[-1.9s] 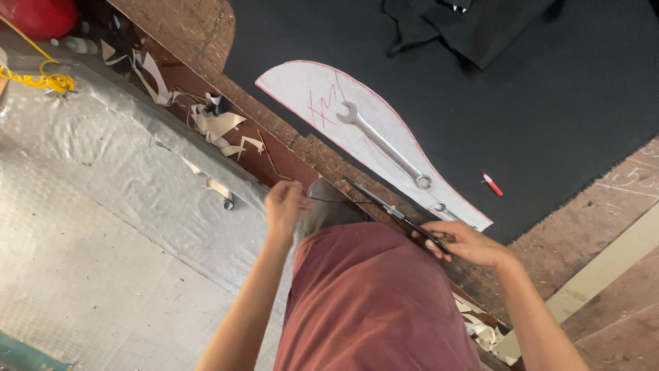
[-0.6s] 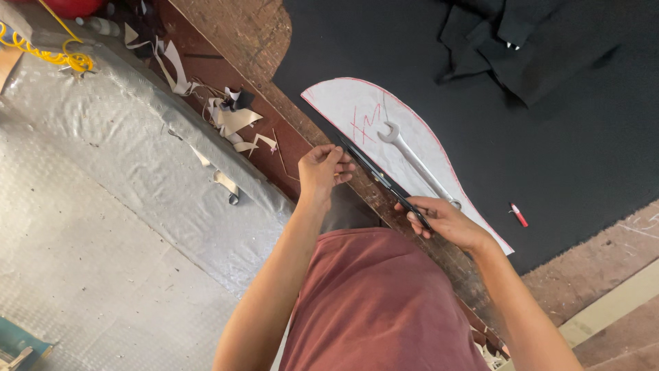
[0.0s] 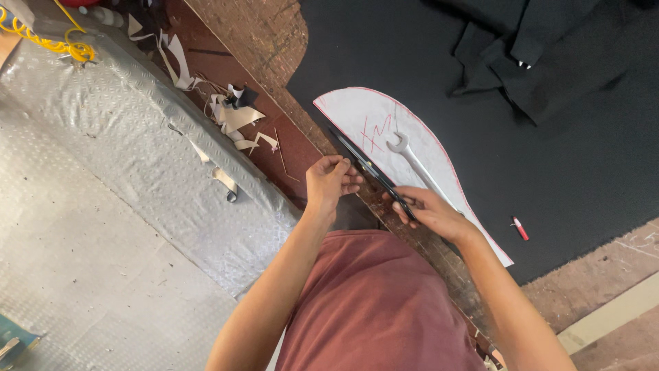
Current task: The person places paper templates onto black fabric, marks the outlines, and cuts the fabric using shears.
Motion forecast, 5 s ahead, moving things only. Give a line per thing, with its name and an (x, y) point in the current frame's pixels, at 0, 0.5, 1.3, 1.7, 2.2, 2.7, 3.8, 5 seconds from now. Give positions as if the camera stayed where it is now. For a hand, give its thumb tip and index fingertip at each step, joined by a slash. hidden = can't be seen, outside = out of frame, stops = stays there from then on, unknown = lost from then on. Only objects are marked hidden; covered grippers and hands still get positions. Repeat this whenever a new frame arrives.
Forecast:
black-handled shears: (373, 170) (355, 151) (373, 171) (521, 280) (458, 342) (452, 320) (466, 298) (526, 294)
left hand: (345, 160)/(347, 160) (343, 161)/(345, 163) (286, 194)/(287, 201) (333, 158)/(336, 151) (476, 253)/(500, 259) (480, 256)/(507, 258) (475, 251)/(507, 250) (477, 246)/(509, 248)
right hand: (396, 204)/(384, 201) (379, 187)/(369, 184) (400, 207)/(384, 201) (511, 312)/(497, 294) outside/(432, 352) (443, 355)/(425, 327) (446, 326)/(438, 307) (540, 345)/(524, 323)

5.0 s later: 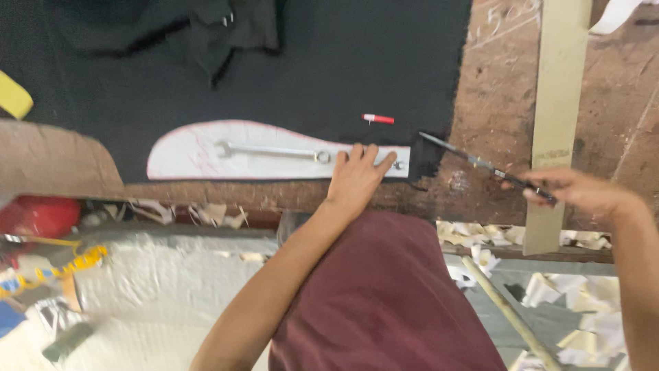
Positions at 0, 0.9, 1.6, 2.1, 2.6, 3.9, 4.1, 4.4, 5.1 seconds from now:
black-handled shears: (484, 166) (480, 144) (459, 148) (441, 156) (419, 158) (383, 153) (376, 150) (363, 145) (341, 136)
left hand: (368, 180)/(392, 157) (374, 184)/(387, 159) (374, 185)/(380, 163) (374, 187)/(377, 166) (372, 188)/(376, 168) (360, 190)/(369, 167) (316, 175)/(320, 147) (277, 171)/(246, 143) (274, 169)/(243, 143)
right hand: (534, 198)/(511, 190) (535, 158)/(516, 147) (503, 167)/(493, 158) (484, 175)/(472, 168) (478, 175)/(449, 171) (414, 173)/(405, 171) (407, 169)/(399, 167) (396, 164)/(387, 161) (379, 151)/(361, 150)

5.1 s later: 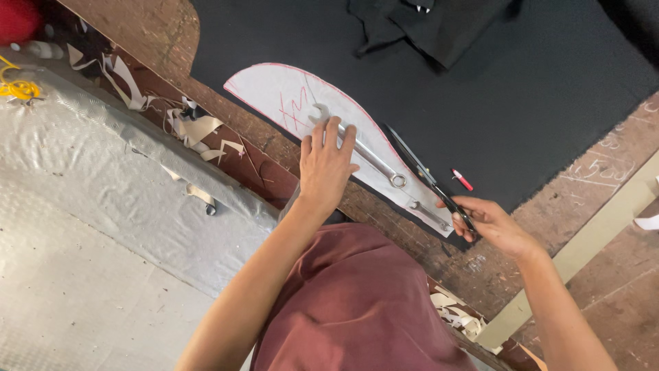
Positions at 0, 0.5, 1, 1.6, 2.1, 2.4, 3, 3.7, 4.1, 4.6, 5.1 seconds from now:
black-handled shears: (430, 179) (426, 162) (418, 149) (407, 124) (401, 109) (395, 98) (381, 81) (359, 63) (349, 52) (331, 36) (321, 28)
left hand: (357, 169)/(352, 128) (356, 163)/(350, 124) (347, 152)/(330, 101) (327, 141)/(302, 80) (327, 138)/(300, 77) (327, 137)/(300, 77) (326, 134)/(299, 74) stops
right hand: (458, 219)/(439, 204) (456, 203)/(436, 193) (445, 185)/(433, 179) (437, 158)/(426, 155) (435, 141)/(424, 140) (436, 126)/(421, 127) (425, 103)/(408, 107) (419, 78)/(390, 82) (411, 56)/(383, 63) (385, 32)/(369, 46) (358, 23)/(363, 31)

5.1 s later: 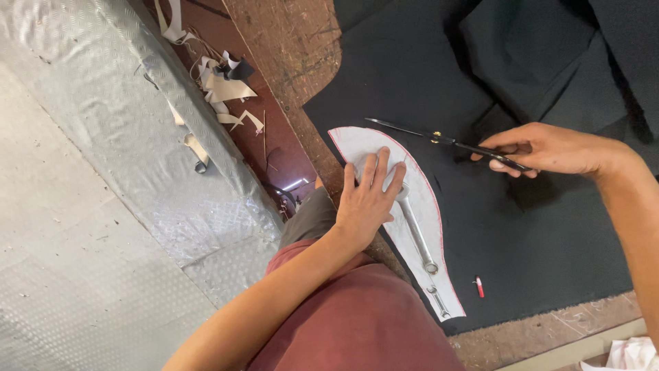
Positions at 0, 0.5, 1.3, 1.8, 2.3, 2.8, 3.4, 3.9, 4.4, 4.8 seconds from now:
black-handled shears: (445, 140) (431, 126) (410, 115) (395, 114) (406, 94) (514, 194) (522, 351) outside stops
curved white paper template: (411, 208) (411, 208) (411, 208) (411, 208) (411, 208) (411, 208) (411, 208) (411, 208) (383, 236) (407, 235)
large silver wrench: (414, 228) (414, 228) (414, 228) (414, 228) (414, 228) (414, 228) (414, 255) (524, 223) (570, 225) (570, 225)
red and white marking pencil: (480, 288) (480, 288) (480, 288) (480, 288) (480, 288) (480, 288) (480, 288) (480, 288) (437, 289) (412, 322)
left hand: (388, 217)/(400, 164) (386, 217)/(399, 164) (382, 220)/(395, 168) (381, 219)/(394, 168) (380, 218)/(393, 166) (380, 191)/(399, 173) (395, 226)/(400, 220) (514, 181)/(511, 172) (408, 220)/(425, 210) (419, 201)/(420, 197)
right hand: (483, 164)/(475, 160) (482, 142)/(468, 138) (453, 131)/(449, 125) (437, 128)/(434, 126) (435, 124)/(428, 116) (493, 239)/(488, 221) (475, 334)/(483, 332) (458, 342)/(482, 344) (437, 299)/(438, 300) (406, 324)/(411, 322)

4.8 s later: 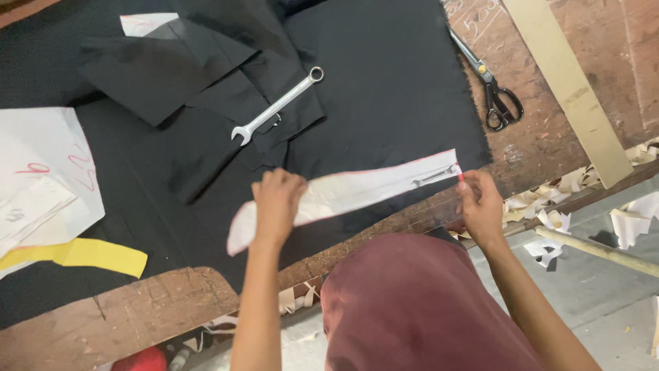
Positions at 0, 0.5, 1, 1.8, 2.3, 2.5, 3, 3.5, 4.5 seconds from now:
curved white paper template: (340, 194) (274, 119) (289, 125) (289, 125) (289, 125) (289, 125) (289, 125) (289, 125) (254, 113)
small silver wrench: (433, 176) (403, 181) (406, 167) (423, 88) stops
red and white marking pencil: (460, 175) (427, 163) (421, 143) (385, 187) (377, 180) (381, 177) (431, 119) (443, 127) (417, 169)
curved black fabric piece: hidden (355, 204) (355, 204) (349, 189) (349, 192) (352, 190) (354, 188) (357, 180) (238, 12)
left hand: (305, 188)/(303, 186) (206, 122)/(188, 96) (382, 203)/(350, 193) (391, 195)/(333, 185) (389, 195)/(332, 185) (390, 195)/(333, 185) (372, 191)/(317, 197) (352, 206)/(341, 192) (233, 141)/(220, 137)
right hand: (461, 184)/(463, 175) (425, 190)/(421, 174) (427, 169)/(427, 161) (398, 189)/(386, 188) (391, 184)/(379, 185) (395, 179)/(383, 180) (441, 125)/(427, 119) (457, 131)/(442, 125) (425, 175)/(416, 165)

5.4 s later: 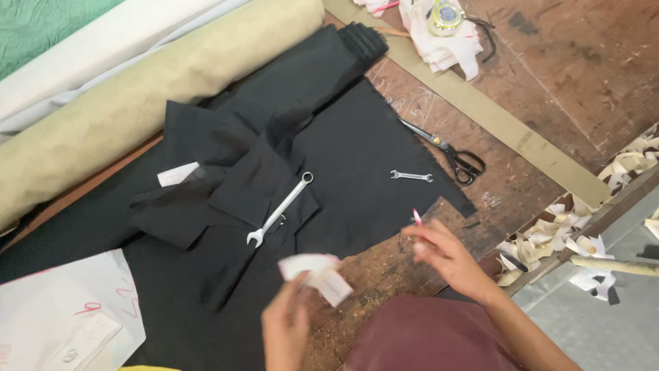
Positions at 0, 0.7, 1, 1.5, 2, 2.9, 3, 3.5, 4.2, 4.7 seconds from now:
curved white paper template: (317, 275) (522, 136) (461, 145) (474, 39) (475, 16) (473, 7) stops
red and white marking pencil: (418, 218) (463, 77) (479, 27) outside outside (483, 56) (462, 95) (366, 204) (332, 238) (343, 230)
clear tape roll with yellow tape measure: (446, 18) (446, 18) (446, 18) outside outside outside stops
left hand: (306, 292)/(305, 274) (528, 168)/(515, 128) (466, 177)/(454, 158) (472, 68)/(458, 61) outside (439, 166)/(437, 161) (427, 189)/(426, 184) (362, 303)/(361, 298) (244, 269)/(247, 260) (168, 148)/(168, 132)
right hand: (422, 243)/(405, 234) (523, 115)/(506, 112) (491, 55)/(493, 46) (472, 4)/outside outside (483, 72)/(478, 64) (473, 112)/(460, 101) (388, 209)/(362, 202) (343, 248)/(333, 232) (354, 235)/(343, 221)

